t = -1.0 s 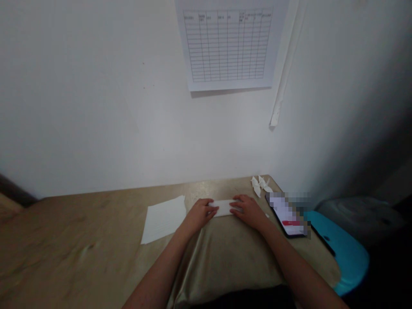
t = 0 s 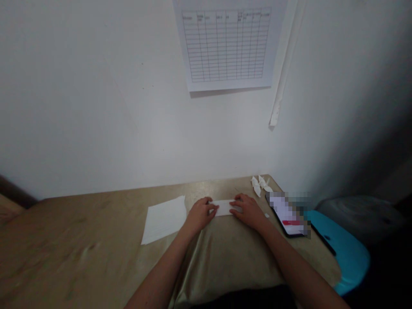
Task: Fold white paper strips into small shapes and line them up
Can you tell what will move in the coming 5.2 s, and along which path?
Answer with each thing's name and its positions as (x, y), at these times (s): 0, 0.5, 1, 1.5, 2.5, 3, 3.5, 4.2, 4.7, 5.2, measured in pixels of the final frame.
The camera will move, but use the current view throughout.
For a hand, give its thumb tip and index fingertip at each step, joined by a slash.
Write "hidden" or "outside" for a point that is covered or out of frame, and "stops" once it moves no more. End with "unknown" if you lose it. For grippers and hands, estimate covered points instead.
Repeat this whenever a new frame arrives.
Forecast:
left hand: (216, 211)/(218, 208) (221, 213)/(216, 204) (220, 216)/(216, 203) (211, 216)/(212, 206) (209, 218)/(210, 206) (221, 216)/(218, 205) (224, 215)/(218, 204) (215, 218)/(217, 206) (209, 218)/(216, 207) (216, 214)/(216, 207)
right hand: (232, 210)/(230, 205) (229, 213)/(230, 205) (229, 214)/(231, 204) (236, 214)/(232, 205) (250, 213)/(235, 208) (234, 215)/(233, 206) (230, 215)/(232, 205) (240, 215)/(232, 203) (246, 213)/(234, 204) (241, 212)/(233, 202)

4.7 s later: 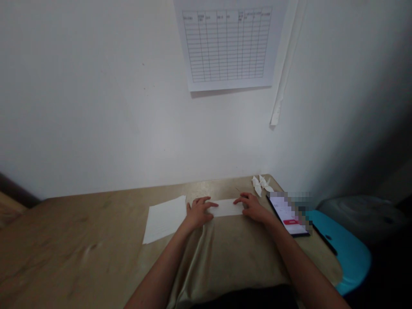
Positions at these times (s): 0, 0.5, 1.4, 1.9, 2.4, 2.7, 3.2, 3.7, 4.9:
left hand: (210, 218)/(217, 207) (217, 214)/(217, 206) (221, 215)/(217, 204) (214, 217)/(216, 206) (209, 218)/(214, 206) (209, 217)/(214, 207) (216, 218)/(215, 204) (219, 215)/(220, 204) (222, 218)/(221, 204)
right hand: (247, 213)/(235, 203) (242, 211)/(234, 202) (236, 215)/(233, 200) (245, 214)/(236, 201) (249, 213)/(238, 201) (249, 211)/(238, 202) (240, 216)/(235, 203) (236, 219)/(232, 207) (239, 215)/(229, 212)

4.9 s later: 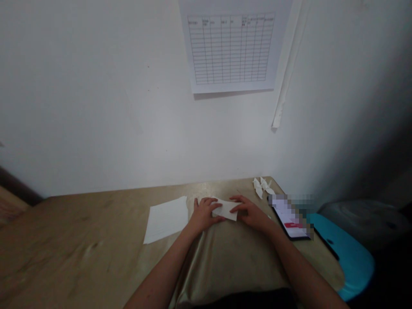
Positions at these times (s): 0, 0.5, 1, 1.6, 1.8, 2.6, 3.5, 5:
left hand: (223, 220)/(222, 206) (223, 220)/(225, 212) (224, 222)/(226, 213) stops
right hand: (240, 217)/(230, 214) (235, 212)/(235, 214) (235, 208)/(235, 209) stops

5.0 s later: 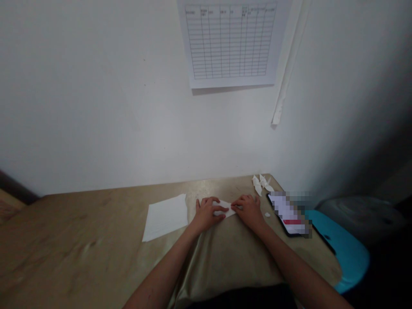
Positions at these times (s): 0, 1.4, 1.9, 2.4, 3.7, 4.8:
right hand: (233, 206)/(232, 207) (233, 205)/(233, 205) (233, 205)/(234, 205) (232, 205)/(234, 205) (249, 209)/(241, 199) (235, 211)/(238, 200)

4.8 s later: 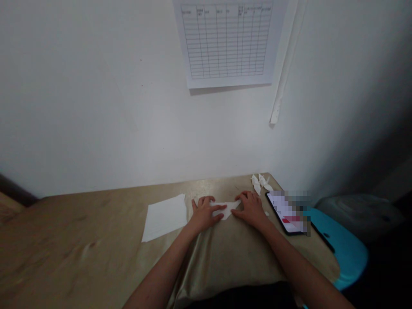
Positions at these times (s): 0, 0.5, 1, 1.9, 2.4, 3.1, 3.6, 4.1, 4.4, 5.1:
right hand: (234, 211)/(236, 200) (226, 218)/(233, 202) (230, 214)/(233, 202) (237, 208)/(234, 201) (239, 203)/(235, 201) (240, 203)/(236, 200) (232, 213)/(234, 200) (228, 217)/(233, 200) (235, 210)/(234, 201) (242, 202)/(235, 200)

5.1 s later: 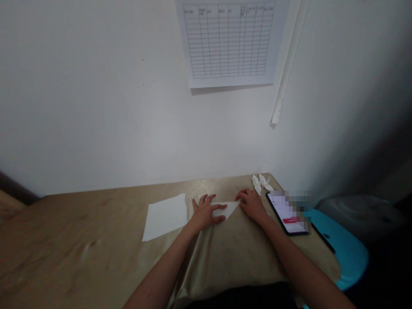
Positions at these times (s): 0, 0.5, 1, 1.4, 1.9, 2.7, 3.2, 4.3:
folded white paper strip: (228, 209) (228, 209) (226, 206) (225, 204) (225, 204) (225, 200) (222, 194) (223, 204)
right hand: (243, 202)/(236, 200) (241, 203)/(236, 200) (243, 203)/(236, 200) (237, 208)/(234, 202) (237, 209)/(231, 200) (234, 207)/(231, 198) (235, 200)/(235, 201) (232, 215)/(228, 206)

